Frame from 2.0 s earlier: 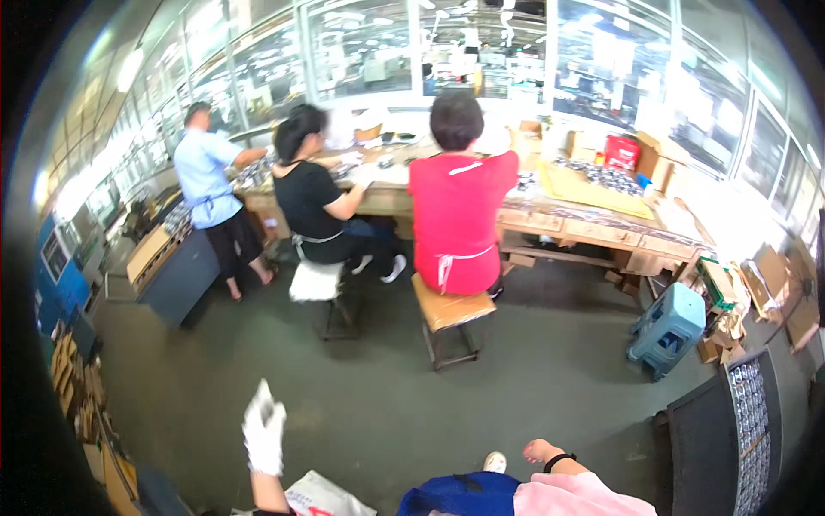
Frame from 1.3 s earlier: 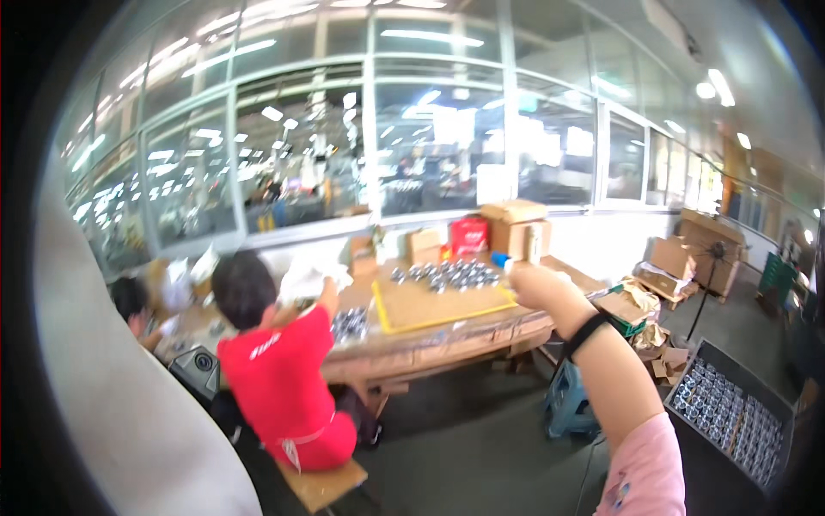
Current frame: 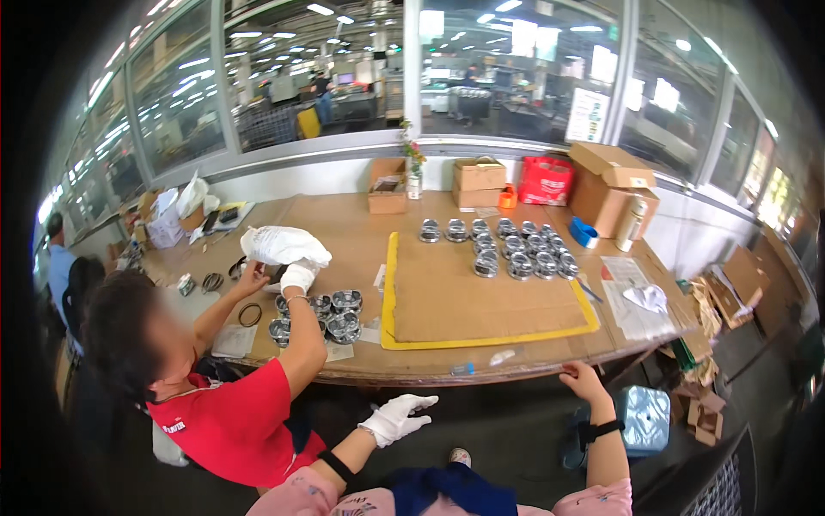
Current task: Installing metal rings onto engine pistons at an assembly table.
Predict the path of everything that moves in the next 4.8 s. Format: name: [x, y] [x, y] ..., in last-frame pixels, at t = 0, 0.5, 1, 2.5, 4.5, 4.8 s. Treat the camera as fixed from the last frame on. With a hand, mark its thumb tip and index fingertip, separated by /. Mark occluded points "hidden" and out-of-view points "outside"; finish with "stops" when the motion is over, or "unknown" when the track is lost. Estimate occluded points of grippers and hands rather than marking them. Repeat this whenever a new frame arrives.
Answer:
silver engine piston: [567, 264] [567, 264] [567, 264] [554, 253] hidden [428, 271]
silver engine piston: [536, 245] [536, 245] [536, 245] [536, 245] [549, 270] [482, 287]
silver engine piston: [557, 246] [557, 246] [557, 246] [557, 246] [564, 245] [487, 258]
left hand: [433, 419]/[438, 397] [462, 357]/[450, 332] [463, 357]/[451, 330] [457, 360]/[447, 334] [550, 266]/[553, 266] [482, 283]/[488, 281]
right hand: [564, 377]/[567, 366] [545, 346]/[556, 331] [553, 350]/[562, 335] [553, 279]/[558, 273] [559, 322]/[567, 309] [560, 321]/[567, 306]

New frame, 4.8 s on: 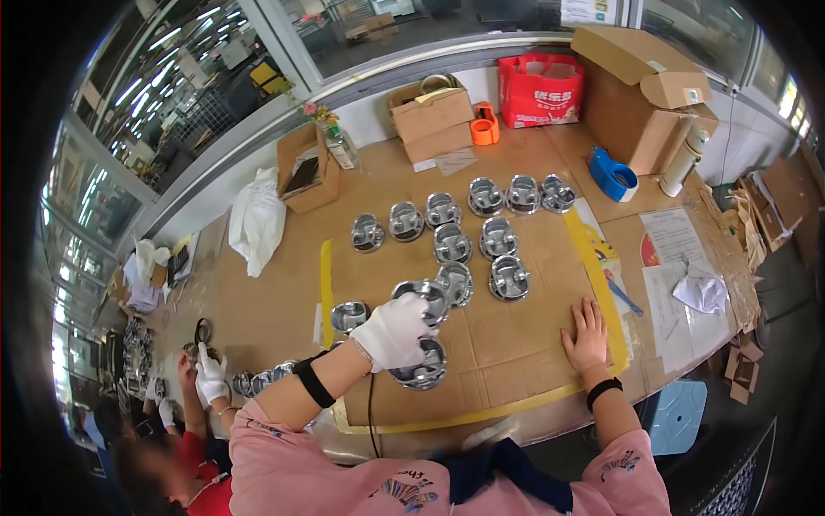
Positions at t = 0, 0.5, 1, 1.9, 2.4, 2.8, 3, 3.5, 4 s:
silver engine piston: [423, 301] [399, 311] stops
silver engine piston: [522, 193] [522, 193] [516, 205] [501, 232] [467, 392] stops
silver engine piston: [557, 193] [557, 193] [549, 197] [525, 183] [480, 352] [486, 350] stops
left hand: [419, 349]/[432, 336] [489, 248]/[488, 231] [538, 219]/[538, 206] [506, 215]/[518, 192] [468, 381]/[482, 363] [441, 422]/[448, 398] [409, 441]/[409, 418] [415, 442]/[410, 420] [416, 439]/[412, 417]
right hand: [564, 332]/[575, 306] [559, 336]/[571, 312] [546, 333]/[560, 309] [544, 328]/[558, 305] [544, 319]/[557, 298] [536, 355]/[545, 345] [550, 370]/[559, 354] [570, 356]/[577, 343] [423, 420]/[416, 400]

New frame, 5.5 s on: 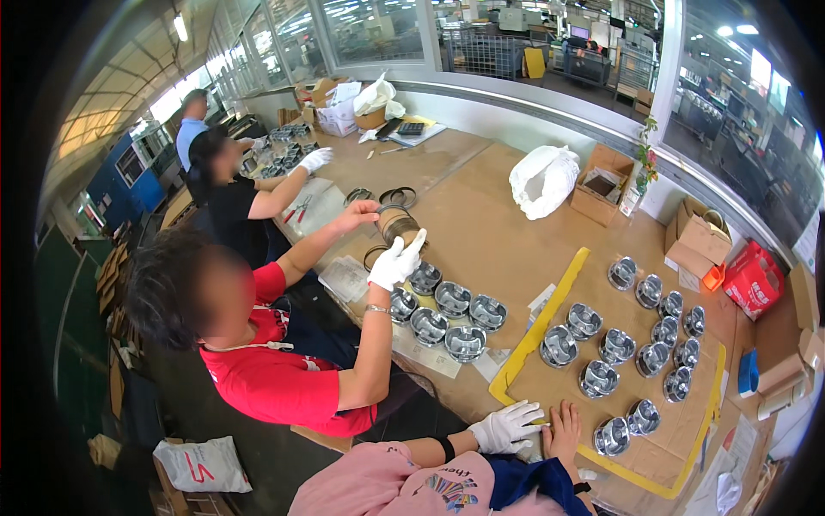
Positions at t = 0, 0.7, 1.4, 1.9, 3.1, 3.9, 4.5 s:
left hand: [527, 442]/[543, 423] [526, 443]/[543, 424] [526, 442]/[542, 424] [526, 442]/[542, 424] [568, 440]/[575, 408] [554, 419]/[572, 406] [575, 443]/[589, 433]
right hand: [543, 429]/[552, 411] [543, 429]/[552, 411] [543, 429]/[551, 412] [542, 429]/[551, 412] [535, 439]/[534, 429] [521, 458]/[522, 450] [526, 462]/[526, 448]

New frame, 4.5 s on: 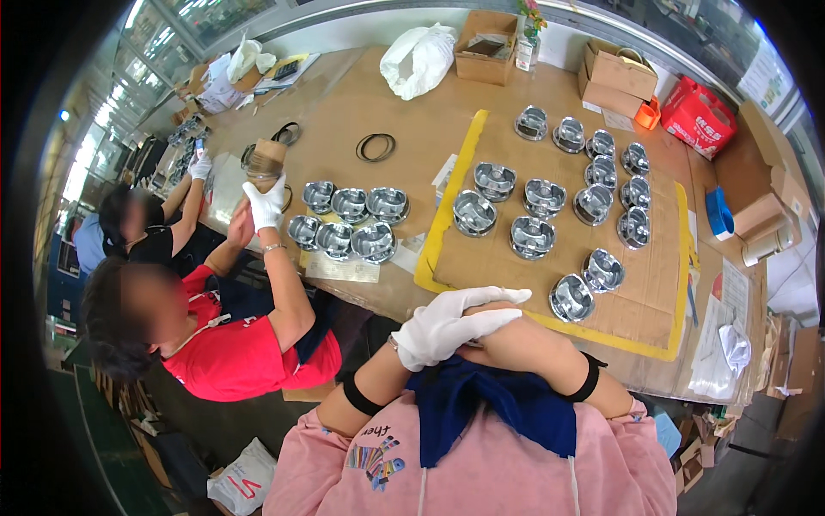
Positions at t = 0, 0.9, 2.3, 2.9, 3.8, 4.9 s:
bunch of brass-colored rings: hidden hidden hidden hidden [333, 150] [415, 160]
left hand: [501, 316]/[522, 300] [509, 299]/[517, 298] [475, 304]/[468, 272] [474, 304]/[469, 271] [474, 305]/[468, 273] [433, 189]/[417, 182]
right hand: [459, 351]/[454, 335] [472, 342]/[463, 325] [504, 302]/[508, 275] [502, 307]/[507, 274] [501, 308]/[506, 276] [510, 327]/[515, 305]

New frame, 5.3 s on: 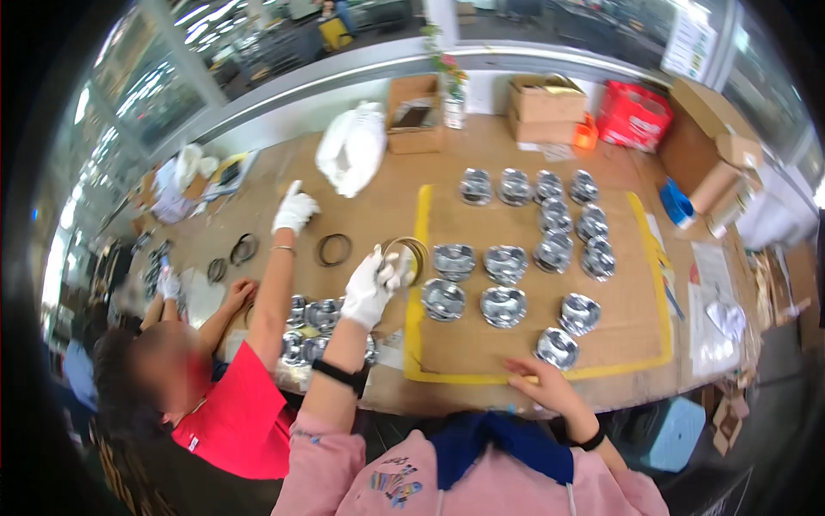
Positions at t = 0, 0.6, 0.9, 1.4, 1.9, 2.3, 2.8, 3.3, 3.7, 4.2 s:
silver engine piston: [557, 348] [557, 348] [557, 348] [557, 348] [557, 348] [546, 347] [500, 348] [505, 355] [486, 356] [490, 355]
bunch of brass-colored rings: [402, 262] [625, 336] stops
bunch of black rings: [334, 249] [334, 249] [331, 251] [324, 248] [557, 365] [611, 385] [570, 355] stops
left hand: [379, 248]/[395, 255] [465, 308]/[453, 287] [363, 259]/[345, 250] [335, 244]/[331, 249] [540, 347]/[540, 359] [543, 370]/[537, 356] [501, 344]/[510, 340] [500, 352]/[511, 349] [502, 374]/[485, 362] [518, 368]/[505, 345]
right hand: [509, 381]/[509, 357] [632, 332]/[625, 334] [640, 330]/[654, 329] [651, 353]/[665, 342] [558, 362]/[558, 348] [614, 382]/[608, 386] [614, 333]/[627, 325] [632, 319]/[633, 318] [632, 320]/[636, 319] [576, 351]/[579, 349]

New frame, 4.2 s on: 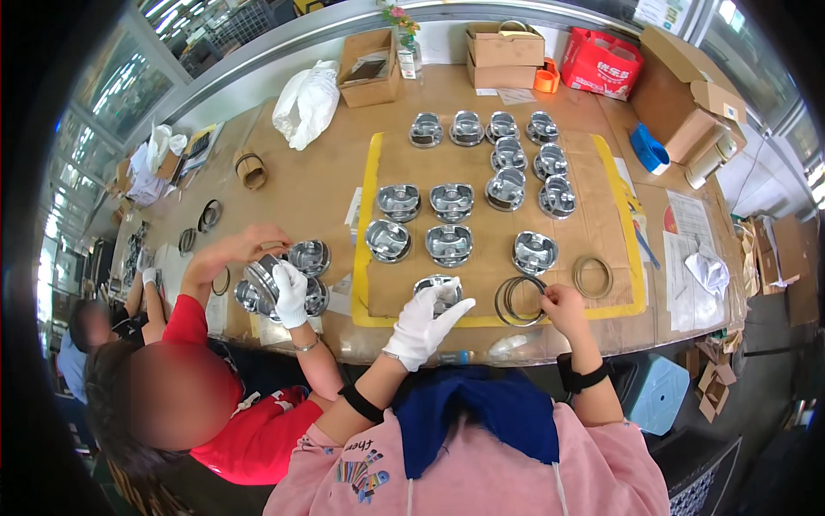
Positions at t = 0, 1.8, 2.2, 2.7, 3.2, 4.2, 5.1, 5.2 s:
single black ring: [525, 298] [354, 277] [389, 294] [386, 291] [378, 293] stops
single brass-colored ring: hidden [596, 286] [598, 281] [597, 284] [460, 297] [238, 228] hidden hidden
left hand: [468, 309]/[455, 285] [337, 276]/[351, 274] [387, 299]/[367, 285] [387, 301]/[358, 285] [449, 290]/[458, 290] [316, 265]/[333, 256] [445, 293]/[452, 297] [437, 287]/[449, 286]
right hand: [540, 298]/[543, 296] [615, 284]/[617, 286] [614, 283]/[618, 285] [615, 274]/[615, 276] [479, 282]/[481, 275] [573, 282]/[581, 272] [607, 275]/[611, 275] [612, 276]/[614, 277]

